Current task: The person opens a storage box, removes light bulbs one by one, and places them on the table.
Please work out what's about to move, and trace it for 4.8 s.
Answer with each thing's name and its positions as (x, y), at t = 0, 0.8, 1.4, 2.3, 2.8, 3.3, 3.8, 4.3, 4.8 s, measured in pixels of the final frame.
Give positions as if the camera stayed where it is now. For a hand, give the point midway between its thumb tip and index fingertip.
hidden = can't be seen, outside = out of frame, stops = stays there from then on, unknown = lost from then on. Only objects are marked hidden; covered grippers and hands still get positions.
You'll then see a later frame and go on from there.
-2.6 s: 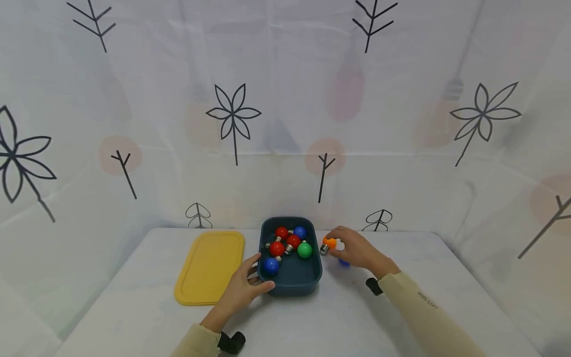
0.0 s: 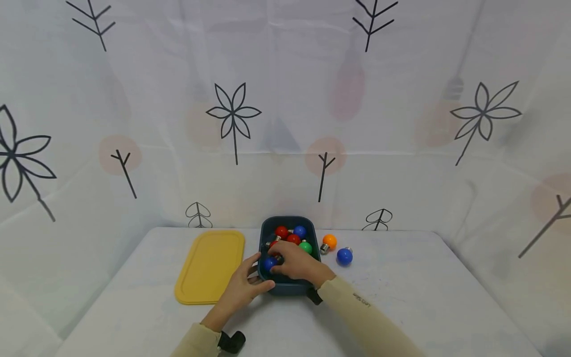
blue light bulb: (270, 264) (277, 264) (280, 262) (305, 254) (330, 249) (348, 245) (360, 249) (364, 252) (363, 254)
right hand: (276, 264) (280, 266) (283, 264) (308, 257) (335, 251) (354, 247) (366, 249) (370, 251) (370, 253)

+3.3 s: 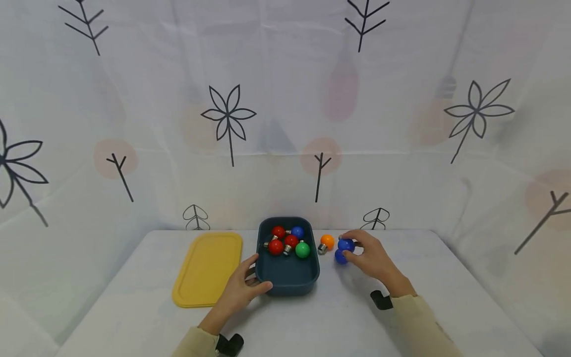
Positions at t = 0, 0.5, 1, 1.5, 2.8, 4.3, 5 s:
blue light bulb: (345, 245) (357, 248) (361, 251) (360, 253) stops
right hand: (351, 246) (363, 249) (367, 250) (367, 252) (356, 246) (307, 246) (304, 252)

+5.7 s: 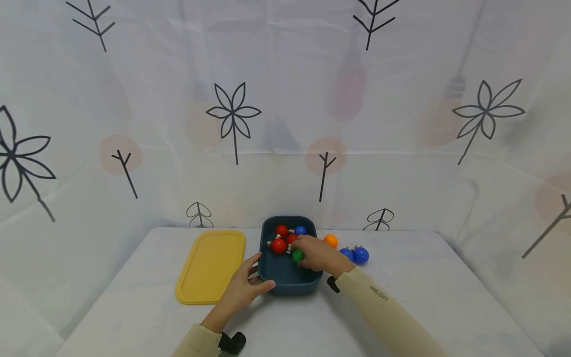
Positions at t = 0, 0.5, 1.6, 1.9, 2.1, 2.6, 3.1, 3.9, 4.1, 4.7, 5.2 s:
green light bulb: (298, 255) (295, 257) (305, 249) (316, 246) (326, 245) (353, 246) (372, 247) (379, 253) stops
right hand: (301, 260) (298, 262) (308, 252) (320, 248) (329, 247) (357, 248) (376, 248) (385, 252) (384, 254) stops

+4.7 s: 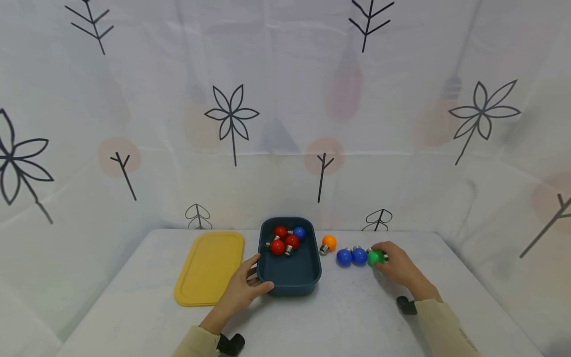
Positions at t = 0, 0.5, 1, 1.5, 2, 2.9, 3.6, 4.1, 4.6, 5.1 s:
right hand: (382, 258) (380, 257) (375, 253) (360, 255) (347, 251) (308, 245) (293, 247) (292, 249) (292, 254) (290, 258)

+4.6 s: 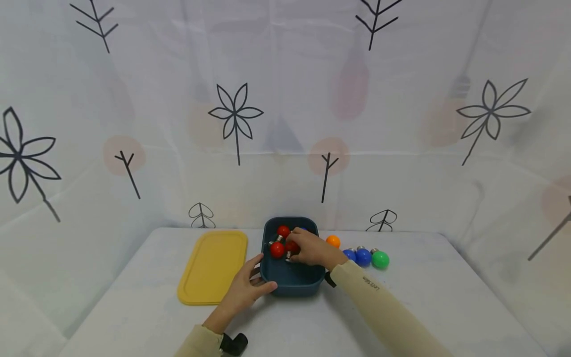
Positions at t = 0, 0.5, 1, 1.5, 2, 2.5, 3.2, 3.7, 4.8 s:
red light bulb: (292, 248) (293, 251) (293, 253) (292, 253) (292, 253) (293, 248) (315, 242) (334, 247) (339, 267)
right hand: (295, 254) (294, 258) (294, 260) (293, 259) (296, 261) (297, 255) (319, 248) (338, 252) (342, 272)

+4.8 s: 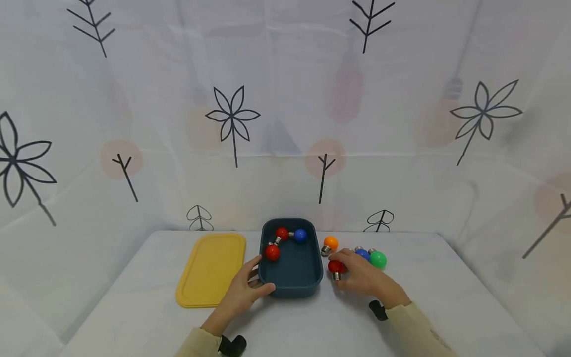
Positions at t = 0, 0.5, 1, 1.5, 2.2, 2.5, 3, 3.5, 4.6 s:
right hand: (340, 272) (341, 275) (340, 275) (341, 273) (338, 268) (335, 267) (321, 259) (299, 249) (275, 242)

